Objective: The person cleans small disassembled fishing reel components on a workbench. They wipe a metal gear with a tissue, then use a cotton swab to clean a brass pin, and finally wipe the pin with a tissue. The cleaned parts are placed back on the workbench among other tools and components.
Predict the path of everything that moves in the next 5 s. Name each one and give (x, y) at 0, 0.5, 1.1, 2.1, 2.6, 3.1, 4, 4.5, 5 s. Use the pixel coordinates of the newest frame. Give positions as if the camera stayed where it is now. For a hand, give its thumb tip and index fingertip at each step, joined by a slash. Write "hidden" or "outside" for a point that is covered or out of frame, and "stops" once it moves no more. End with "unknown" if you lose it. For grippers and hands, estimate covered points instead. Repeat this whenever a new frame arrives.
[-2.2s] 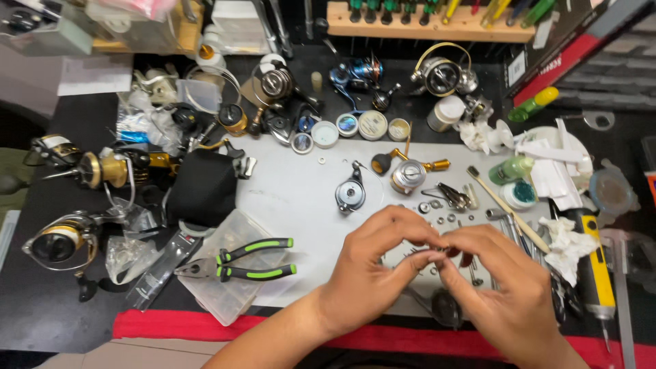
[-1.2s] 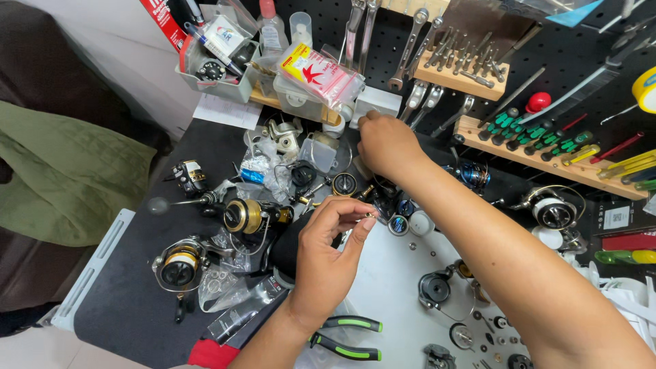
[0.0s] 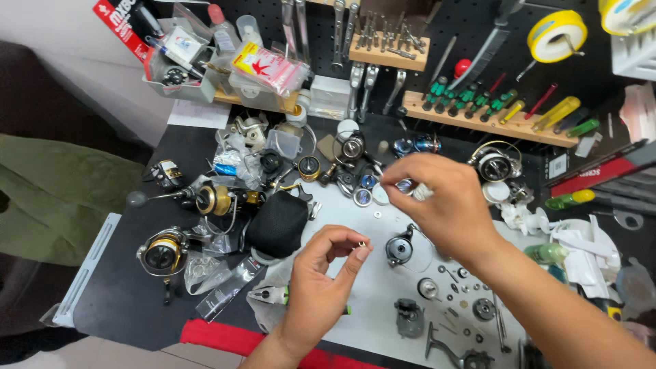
small brass pin: (363, 244) (489, 364) outside outside (491, 363) (477, 338) (509, 349) (499, 343) (499, 342)
cotton swab: (402, 184) outside outside outside outside outside outside (535, 368) (516, 362)
left hand: (365, 247)/(365, 242) (492, 368)/(488, 362) outside outside outside/(510, 366) (496, 345)/(495, 343) (506, 343)/(495, 333) (514, 354)/(491, 339) (512, 355)/(488, 340)
right hand: (385, 186)/(384, 185) outside outside outside outside outside outside outside outside/(517, 365)

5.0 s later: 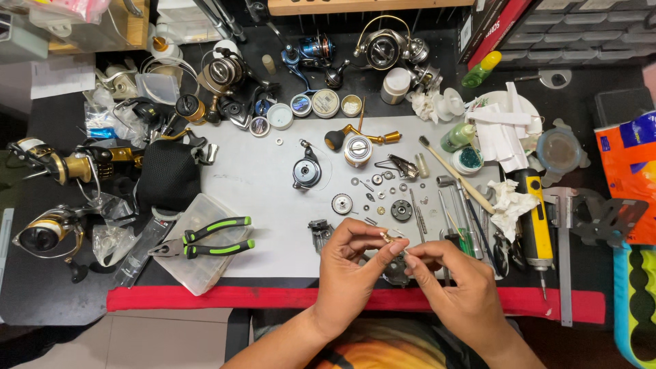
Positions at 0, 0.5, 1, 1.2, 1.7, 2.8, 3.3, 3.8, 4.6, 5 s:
small brass pin: (388, 238) (372, 223) (397, 242) (400, 243) (408, 247) (404, 250) (399, 242) (405, 245) (408, 250) (412, 255)
cotton swab: (406, 252) (414, 242) (440, 250) (437, 247) (437, 244) (429, 258) (437, 255) (420, 247) (425, 252) (438, 254)
left hand: (401, 247)/(378, 238) (379, 231)/(368, 221) (397, 243)/(402, 236) (396, 242)/(404, 234) (393, 245)/(409, 235) (401, 247)/(405, 243) (390, 237)/(396, 237) (398, 237)/(408, 228) (408, 249)/(418, 243) (412, 252)/(416, 250)
right hand: (410, 262)/(408, 255) (433, 256)/(433, 252) (422, 253)/(421, 249) (420, 251)/(419, 246) (418, 252)/(418, 246) (420, 256)/(421, 260) (421, 251)/(421, 257) (422, 248)/(416, 241) (435, 255)/(428, 248) (443, 259)/(425, 254)

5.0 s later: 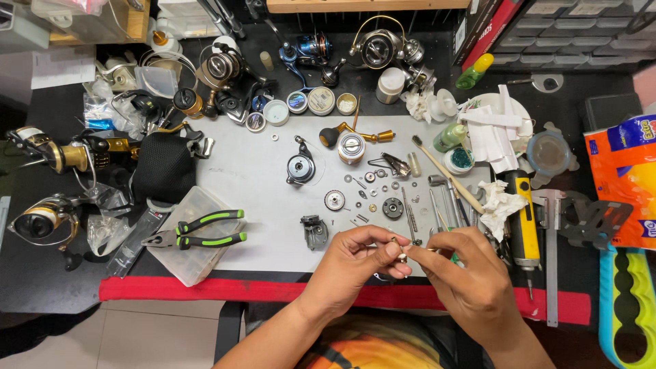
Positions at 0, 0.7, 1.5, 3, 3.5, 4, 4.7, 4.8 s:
small brass pin: (400, 251) (367, 221) (375, 272) (421, 225) (411, 229) (399, 207) (405, 217) (405, 217)
cotton swab: (422, 249) (417, 239) hidden (428, 247) (428, 247) (428, 247) (449, 235) (450, 235)
left hand: (399, 248)/(404, 246) (368, 225)/(373, 211) (376, 278)/(383, 269) (416, 232)/(418, 224) (402, 238)/(408, 233) (396, 209)/(398, 205) (401, 221)/(405, 216) (401, 222)/(405, 216)
right hand: (428, 255)/(411, 249) (415, 259)/(413, 238) (381, 282)/(378, 267) (451, 267)/(454, 260) (411, 235)/(414, 221) (422, 260)/(437, 257) (446, 249)/(449, 247) (444, 248)/(453, 241)

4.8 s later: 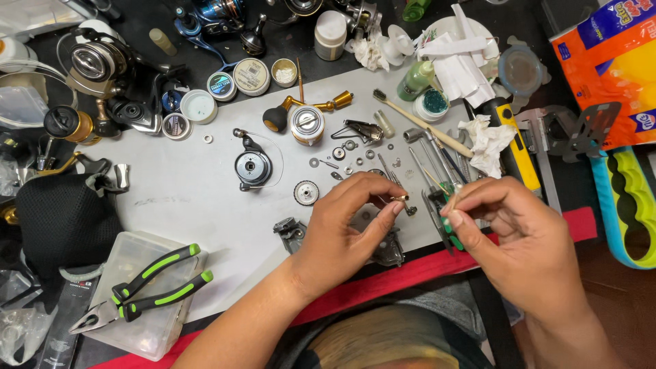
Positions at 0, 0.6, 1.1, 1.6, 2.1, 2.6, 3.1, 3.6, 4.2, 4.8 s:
small brass pin: (403, 198) (409, 204) (409, 205) (350, 167) hidden hidden hidden hidden hidden hidden
cotton swab: (455, 200) (443, 202) (441, 201) (429, 209) hidden hidden hidden hidden hidden hidden
long steel reel shaft: (394, 181) (394, 181) (394, 181) (394, 181) (394, 181) (403, 188) (398, 206) (455, 203) (422, 204) (388, 257)
crumpled white tissue: (489, 144) (489, 144) (489, 144) (489, 144) (489, 144) (489, 144) (489, 144) (515, 152) (411, 184) (401, 201)
left hand: (400, 205)/(402, 196) (403, 209)/(408, 200) (403, 210)/(409, 199) (349, 177)/(349, 166) (357, 232)/(349, 233) (373, 231)/(358, 230) (410, 216)/(403, 230) (462, 225)/(455, 227) (423, 223)/(415, 225) (408, 247)/(409, 249)
right hand: (452, 217)/(460, 206) (426, 211)/(433, 200) (430, 205)/(430, 201) (427, 227)/(435, 194) (412, 219)/(418, 207) (414, 221)/(419, 210) (408, 255)/(416, 230) (524, 166)/(537, 165) (435, 212)/(439, 201) (417, 218)/(424, 215)

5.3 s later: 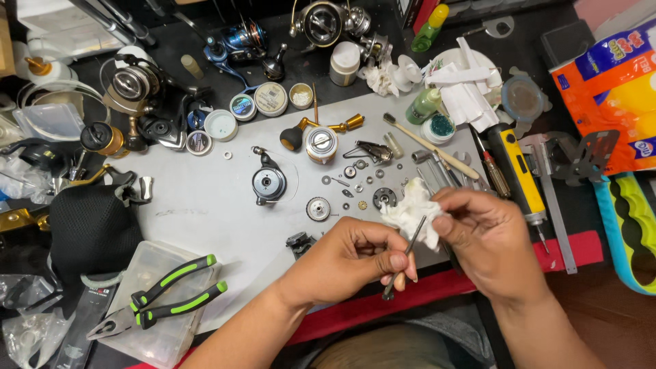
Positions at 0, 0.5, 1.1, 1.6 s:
long steel reel shaft: (405, 256) (380, 206) (389, 209) (388, 212)
crumpled white tissue: (412, 213) (437, 202) (408, 217) (411, 231)
left hand: (412, 259)/(414, 274) (384, 206)/(393, 206) (378, 201)/(379, 201) (372, 198)/(374, 199)
right hand: (436, 228)/(437, 210) (455, 214)/(464, 198) (411, 230)/(412, 217) (414, 233)/(418, 228)

